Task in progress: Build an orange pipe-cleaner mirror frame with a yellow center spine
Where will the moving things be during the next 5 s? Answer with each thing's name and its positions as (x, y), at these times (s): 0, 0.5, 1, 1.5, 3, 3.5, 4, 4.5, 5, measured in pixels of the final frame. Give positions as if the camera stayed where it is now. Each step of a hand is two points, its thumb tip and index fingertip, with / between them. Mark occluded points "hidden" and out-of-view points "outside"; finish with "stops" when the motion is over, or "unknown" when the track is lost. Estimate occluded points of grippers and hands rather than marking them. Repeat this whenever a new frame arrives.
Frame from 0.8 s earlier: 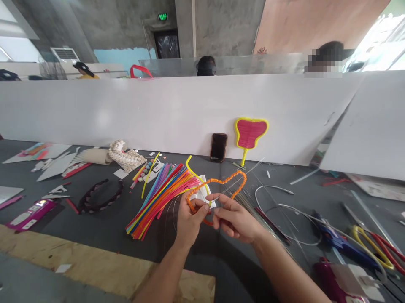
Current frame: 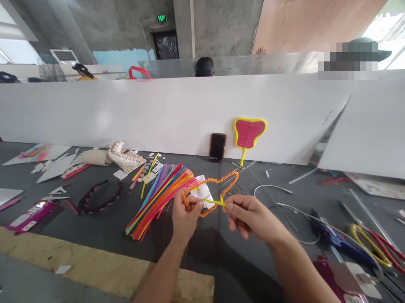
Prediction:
orange pipe-cleaner frame: (211, 194) (212, 195) (224, 205) (229, 210) (240, 201) (234, 204) (236, 201) (222, 200) (215, 191)
yellow pipe cleaner: (214, 202) (230, 184) (224, 222) (230, 226) (238, 202) (229, 202) (230, 201) (217, 195) (216, 192)
thin metal spine wires: hidden (244, 200) (231, 199) (242, 209) (258, 210) (247, 246) (250, 247) (230, 243) (217, 216)
left hand: (201, 202)/(191, 190) (201, 199)/(192, 191) (208, 208)/(204, 197) (213, 211)/(208, 199) (198, 195)/(198, 197) (230, 232)/(250, 243) (232, 230)/(239, 232) (223, 218)/(225, 214) (223, 212)/(219, 207)
right hand: (225, 203)/(226, 214) (256, 188)/(244, 192) (221, 205)/(217, 199) (219, 216)/(213, 212) (226, 197)/(222, 200) (232, 195)/(226, 195) (232, 193)/(228, 193) (228, 193)/(223, 191) (240, 206)/(232, 198)

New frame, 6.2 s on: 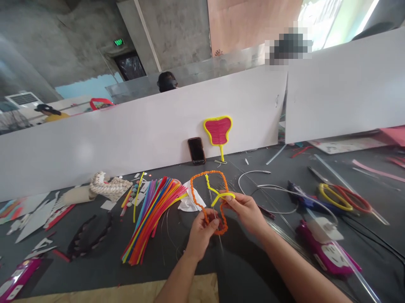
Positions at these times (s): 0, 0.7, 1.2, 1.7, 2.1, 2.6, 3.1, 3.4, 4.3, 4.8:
orange pipe-cleaner frame: (210, 200) (210, 214) (208, 216) (211, 222) (211, 222) (209, 221) (215, 229) (214, 226) (211, 218) (209, 217)
yellow pipe cleaner: (220, 194) (217, 208) (217, 208) (214, 208) (214, 210) (210, 216) (216, 218) (215, 210) (212, 209) (212, 217)
thin metal spine wires: (215, 219) (223, 238) (221, 240) (224, 245) (227, 250) (225, 259) (223, 257) (223, 250) (230, 243) hidden
left hand: (218, 219)/(216, 212) (204, 204)/(199, 199) (202, 204)/(196, 201) (207, 206)/(199, 203) (207, 206)/(199, 203) (201, 204)/(195, 203) (209, 210)/(202, 204) (208, 208)/(202, 203) stops
right hand: (227, 197)/(220, 194) (222, 206)/(217, 204) (222, 209)/(219, 206) (220, 214)/(212, 213) (218, 220)/(216, 225) (229, 203)/(225, 206) (220, 217)/(222, 215) (222, 206)/(222, 205) (217, 215)/(214, 208) (217, 221)/(211, 211)

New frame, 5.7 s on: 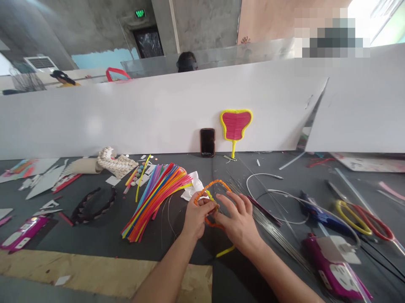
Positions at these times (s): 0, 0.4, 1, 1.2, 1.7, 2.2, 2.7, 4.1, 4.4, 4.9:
orange pipe-cleaner frame: (215, 209) (215, 209) (220, 214) (223, 216) (214, 208) (217, 209) (215, 207) (216, 208) (216, 208) (220, 213)
yellow pipe cleaner: (223, 231) (229, 248) (230, 208) (234, 202) (227, 193) (224, 202) (222, 195) (222, 194) (222, 194) (227, 197)
thin metal spine wires: hidden hidden (234, 235) (237, 238) (235, 230) (238, 235) (230, 226) (232, 228) (234, 229) (236, 235)
left hand: (216, 201)/(207, 195) (217, 201)/(207, 196) (216, 201)/(205, 196) (218, 203)/(207, 197) (206, 195)/(196, 191) (210, 196)/(199, 193) (212, 198)/(201, 194) (213, 199)/(202, 193) (212, 199)/(201, 194) (218, 203)/(207, 198)
right hand: (218, 216)/(213, 214) (218, 215)/(214, 215) (229, 207)/(226, 207) (233, 201)/(233, 204) (257, 186)/(259, 192) (240, 202)/(235, 197) (226, 208)/(218, 198) (221, 213)/(219, 211) (232, 206)/(224, 196) (231, 218)/(217, 196)

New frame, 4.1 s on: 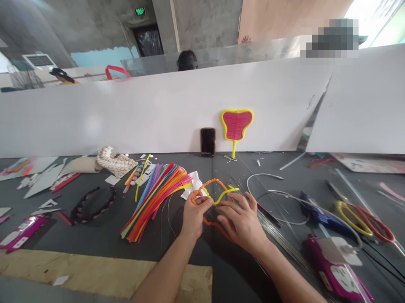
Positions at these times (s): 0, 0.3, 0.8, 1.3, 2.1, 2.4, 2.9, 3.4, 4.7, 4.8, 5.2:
orange pipe-cleaner frame: (216, 208) (217, 208) (221, 213) (212, 206) (219, 220) (212, 202) (228, 220) (242, 213) (243, 211) (240, 212) (236, 212)
yellow pipe cleaner: (223, 194) (223, 194) (228, 197) (225, 195) (227, 203) (223, 191) (237, 225) (248, 220) (250, 217) stops
thin metal spine wires: (233, 229) (235, 230) (237, 236) (239, 236) (233, 250) (242, 234) (250, 256) (264, 223) (268, 215) (265, 216) (261, 214)
left hand: (213, 199)/(202, 193) (212, 199)/(201, 194) (219, 203)/(207, 198) (203, 194)/(195, 194) (208, 198)/(201, 196) (200, 193)/(193, 194) (216, 202)/(209, 202) (207, 195)/(215, 197) (216, 203)/(217, 199) (221, 209)/(224, 204) (220, 209)/(226, 208)
right hand: (222, 214)/(219, 211) (233, 206)/(224, 197) (231, 219)/(218, 196) (243, 204)/(237, 193) (235, 195)/(233, 201) (231, 197)/(227, 212) (221, 213)/(216, 207) (230, 209)/(225, 207) (230, 206)/(226, 210) (228, 208)/(224, 212) (226, 209)/(224, 207)

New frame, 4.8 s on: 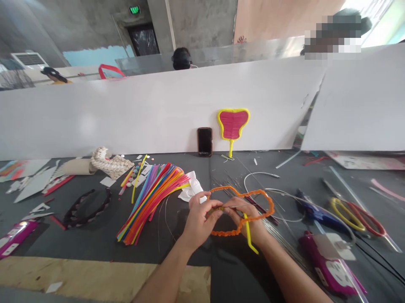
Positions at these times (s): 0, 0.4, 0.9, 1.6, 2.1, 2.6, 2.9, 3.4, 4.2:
orange pipe-cleaner frame: (238, 211) (233, 211) (219, 202) (220, 204) (214, 202) (206, 198) (206, 197) (215, 203) (218, 207)
yellow pipe cleaner: (245, 218) (245, 216) (237, 211) (231, 202) (226, 212) (217, 197) (216, 211) (221, 206) (228, 200)
thin metal spine wires: (263, 215) (258, 213) (238, 202) (247, 207) (240, 200) (231, 190) (231, 194) (245, 202) (276, 216)
left hand: (218, 209)/(221, 204) (218, 209)/(223, 208) (210, 202)/(216, 200) (213, 207)/(221, 204) (208, 205)/(216, 201) (198, 196)/(205, 196) (199, 197)/(204, 198) (207, 202)/(212, 203) (212, 206)/(219, 206)
right hand: (225, 208)/(222, 212) (223, 209)/(222, 207) (222, 215)/(219, 209) (218, 217)/(215, 203) (225, 224)/(213, 215) (265, 221)/(228, 214) (242, 203)/(237, 204) (222, 209)/(220, 209) (234, 201)/(231, 197)

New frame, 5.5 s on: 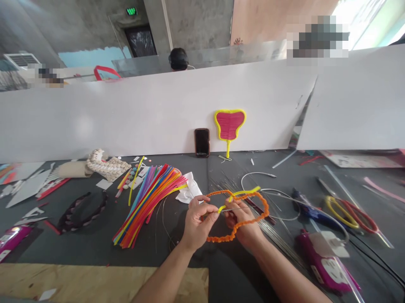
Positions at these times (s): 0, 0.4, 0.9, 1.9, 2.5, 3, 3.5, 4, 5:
orange pipe-cleaner frame: (234, 215) (234, 216) (233, 215) (225, 209) (227, 209) (210, 200) (215, 203) (204, 198) (203, 198)
yellow pipe cleaner: (235, 196) (234, 199) (222, 205) (229, 195) (225, 194) (219, 193) (226, 195) (212, 211) (200, 182)
thin metal spine wires: (258, 211) (259, 212) (259, 218) (250, 200) (252, 203) (233, 191) (241, 196) (225, 188) (217, 184)
left hand: (216, 211)/(219, 217) (217, 211)/(220, 217) (216, 211)/(219, 216) (213, 208)/(215, 211) (216, 208)/(219, 206) (203, 200)/(205, 201) (208, 205)/(213, 205) (200, 200)/(205, 199) (201, 198)/(203, 204)
right hand: (226, 201)/(228, 207) (228, 199)/(231, 208) (218, 213)/(220, 213) (219, 211)/(213, 209) (220, 210)/(216, 212) (228, 204)/(225, 199) (214, 220)/(209, 206) (221, 219)/(217, 222) (241, 192)/(239, 196)

